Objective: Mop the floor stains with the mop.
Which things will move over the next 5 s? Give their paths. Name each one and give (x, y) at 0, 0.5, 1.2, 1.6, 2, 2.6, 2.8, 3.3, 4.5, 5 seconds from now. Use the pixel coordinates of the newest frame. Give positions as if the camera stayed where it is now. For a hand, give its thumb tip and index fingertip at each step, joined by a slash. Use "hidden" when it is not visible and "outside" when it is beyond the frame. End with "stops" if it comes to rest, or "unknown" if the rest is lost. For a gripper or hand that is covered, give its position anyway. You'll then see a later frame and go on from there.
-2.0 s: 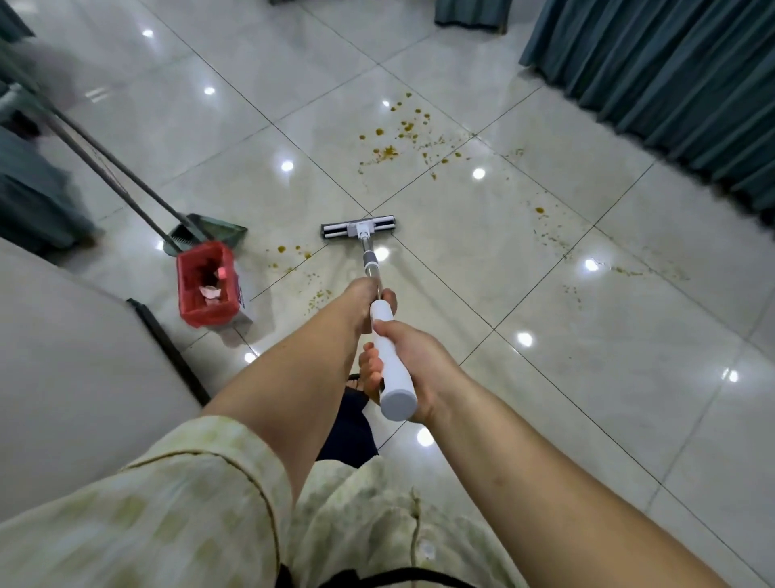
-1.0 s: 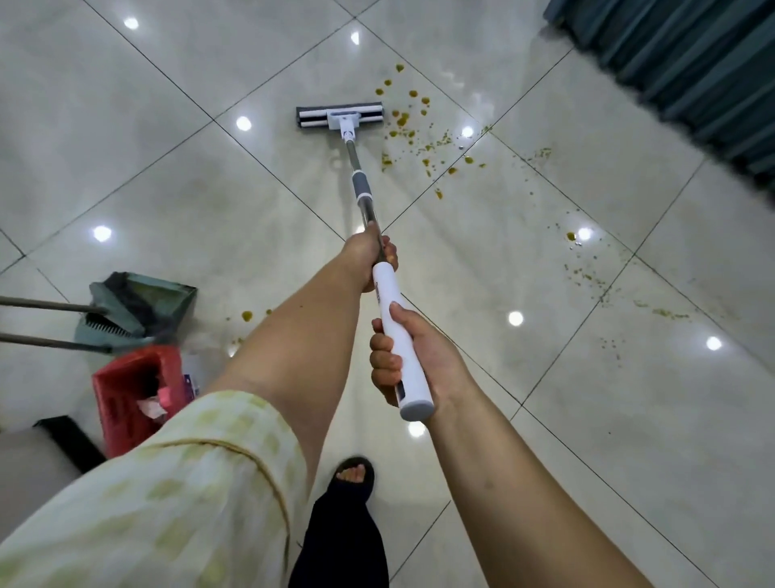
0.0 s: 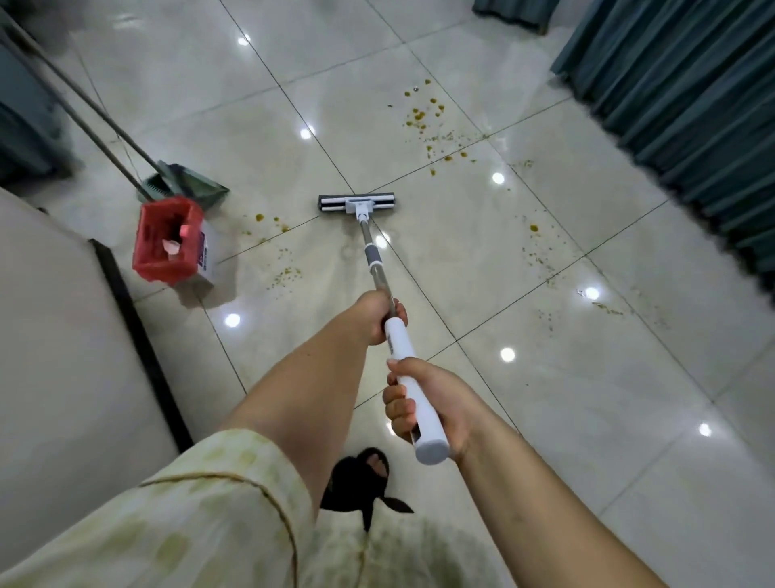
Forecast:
sponge mop with white handle: (374, 258) (319, 403) outside outside outside (184, 420) (169, 362) (157, 197) (171, 121) (261, 171)
left hand: (389, 297)/(395, 301) (347, 417)/(350, 425) outside outside outside (247, 419)/(252, 434) (231, 368)/(231, 384) (198, 241)/(204, 250) (232, 161)/(228, 172) (303, 202)/(298, 216)
right hand: (383, 369)/(397, 380) (307, 586)/outside outside outside outside outside (121, 558)/(131, 549) (76, 274)/(72, 297) (147, 164)/(153, 167) (211, 214)/(217, 211)

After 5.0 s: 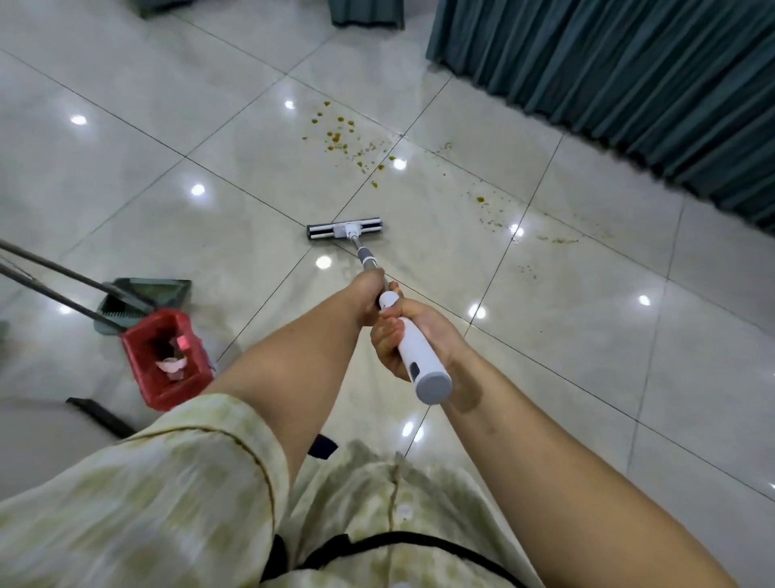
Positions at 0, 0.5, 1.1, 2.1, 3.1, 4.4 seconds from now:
sponge mop with white handle: (368, 259) (332, 164) (286, 79) (282, 96) outside (296, 106)
left hand: (388, 268)/(390, 282) (347, 192)/(347, 203) (302, 122)/(305, 130) (301, 143)/(301, 148) (298, 37)/(298, 42) (311, 150)/(308, 155)
right hand: (378, 319)/(389, 314) (324, 218)/(332, 212) (270, 129)/(272, 123) (262, 141)/(268, 141) (268, 13)/(266, 16) (265, 131)/(260, 140)

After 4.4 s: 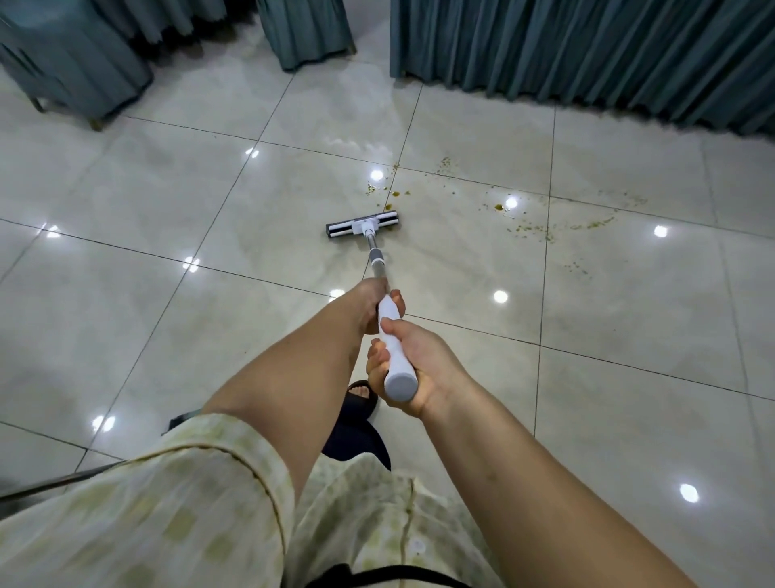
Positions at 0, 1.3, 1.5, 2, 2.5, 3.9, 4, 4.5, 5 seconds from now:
sponge mop with white handle: (377, 258) (346, 165) (353, 227) (365, 352) (375, 260) (411, 238) (414, 266) (444, 251) (496, 130)
left hand: (388, 283)/(392, 295) (363, 209)/(365, 221) (374, 269)/(375, 284) (387, 369)/(388, 387) (389, 291)/(388, 301) (422, 286)/(418, 295) (422, 312)/(418, 319) (444, 284)/(438, 297) (486, 174)/(485, 180)
right hand: (376, 324)/(372, 335) (342, 232)/(340, 243) (348, 313)/(345, 327) (352, 459)/(342, 486) (354, 333)/(347, 348) (380, 314)/(371, 328) (377, 346)/(367, 360) (403, 311)/(392, 326) (464, 170)/(457, 179)

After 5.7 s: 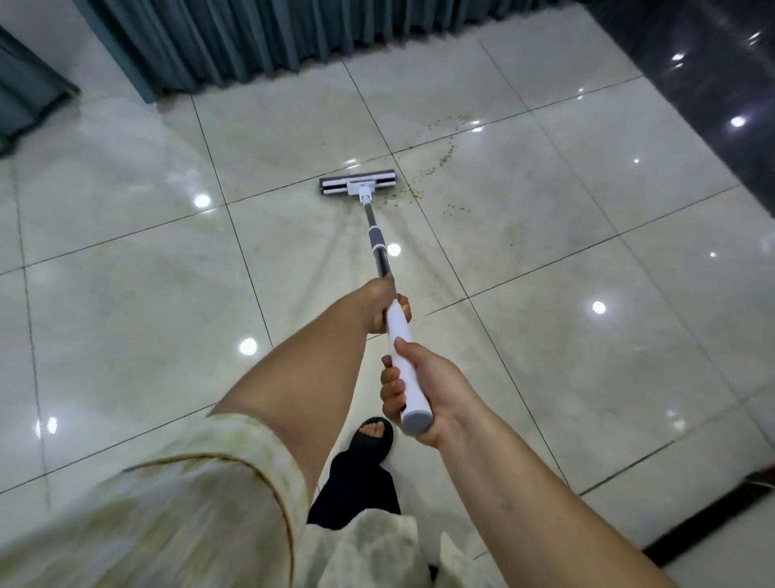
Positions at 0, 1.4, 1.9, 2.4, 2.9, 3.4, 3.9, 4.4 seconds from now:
sponge mop with white handle: (377, 240) (477, 191) (446, 107) (478, 177) (606, 430) (631, 382) (584, 179) (599, 155)
left hand: (397, 279)/(400, 294) (476, 221)/(482, 241) (448, 151)/(455, 162) (483, 224)/(487, 240) (582, 427)/(581, 446) (599, 371)/(605, 411) (558, 219)/(564, 234) (578, 201)/(585, 217)
right hand: (388, 345)/(386, 364) (492, 265)/(494, 285) (451, 172)/(454, 183) (496, 264)/(498, 278) outside (666, 520)/(665, 546) (593, 260)/(599, 272) (619, 235)/(627, 245)

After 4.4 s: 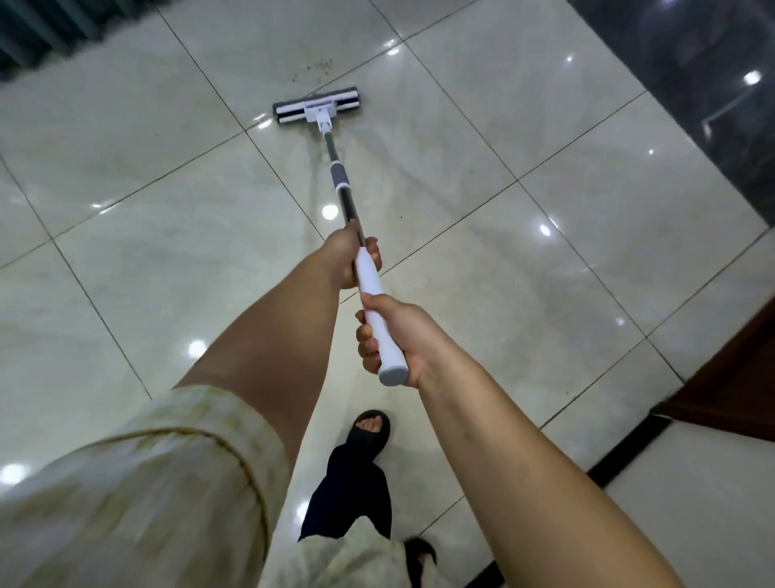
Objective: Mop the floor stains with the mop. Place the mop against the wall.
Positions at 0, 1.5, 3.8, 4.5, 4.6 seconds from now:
sponge mop with white handle: (340, 178) (438, 135) outside outside outside
left hand: (362, 223)/(372, 244) (440, 163)/(451, 178) outside outside outside
right hand: (360, 303)/(364, 322) (494, 218)/(492, 228) outside outside outside

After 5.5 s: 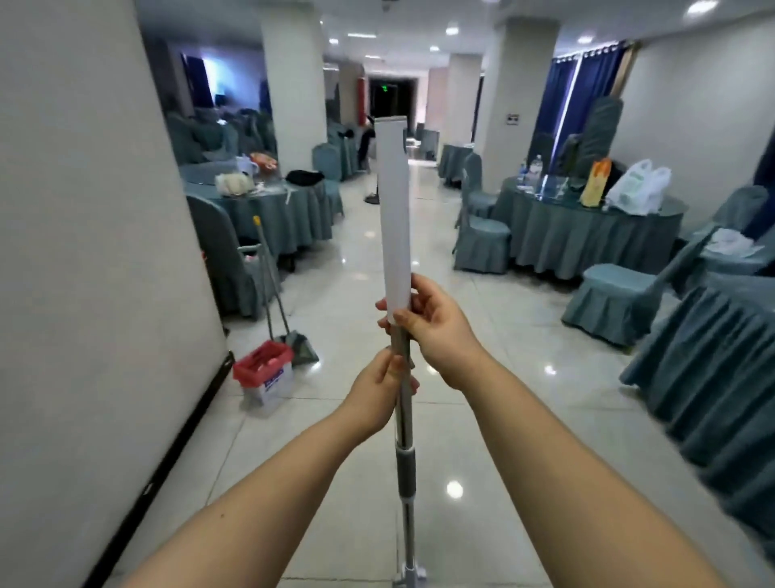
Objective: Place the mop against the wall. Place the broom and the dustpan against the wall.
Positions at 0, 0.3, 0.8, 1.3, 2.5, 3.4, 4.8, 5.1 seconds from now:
sponge mop with white handle: (406, 461) (176, 494) outside outside outside outside hidden hidden
left hand: (403, 347)/(412, 362) (169, 360)/(185, 372) outside outside outside outside (216, 296)/(216, 297) (227, 270)/(229, 272)
right hand: (398, 311)/(392, 279) (137, 317)/(125, 268) outside outside outside outside (245, 305)/(246, 306) (250, 267)/(251, 267)

